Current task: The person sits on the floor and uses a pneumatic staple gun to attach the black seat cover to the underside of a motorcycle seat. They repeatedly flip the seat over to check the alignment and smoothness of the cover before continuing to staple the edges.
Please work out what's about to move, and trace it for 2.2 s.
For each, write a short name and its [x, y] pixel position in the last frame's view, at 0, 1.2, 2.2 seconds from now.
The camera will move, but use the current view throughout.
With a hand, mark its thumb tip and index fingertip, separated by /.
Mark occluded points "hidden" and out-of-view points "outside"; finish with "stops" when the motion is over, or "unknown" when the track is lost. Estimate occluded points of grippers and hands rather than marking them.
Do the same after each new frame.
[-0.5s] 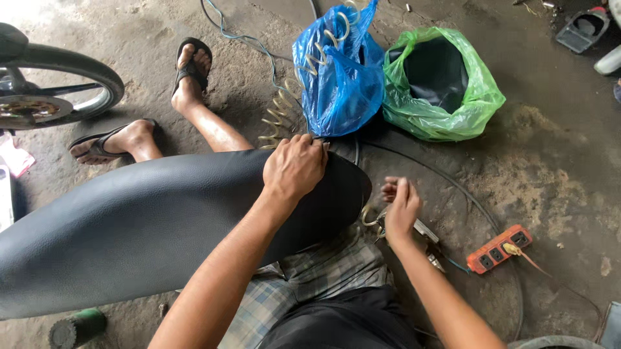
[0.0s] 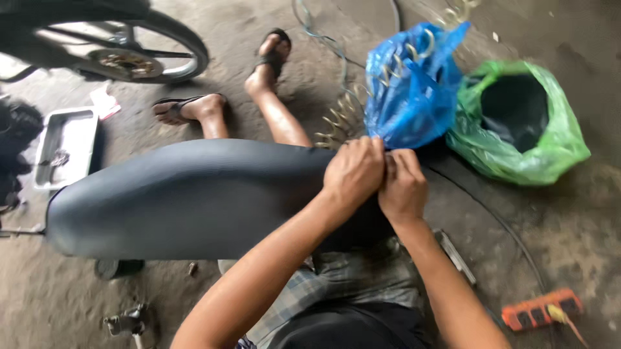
motorcycle seat with black cover: [218, 201] [204, 221] [232, 266]
left hand: [376, 160]/[375, 147] [367, 214]/[344, 174] [346, 251]/[348, 224]
right hand: [387, 159]/[386, 153] [386, 157]/[390, 181] [345, 214]/[353, 217]

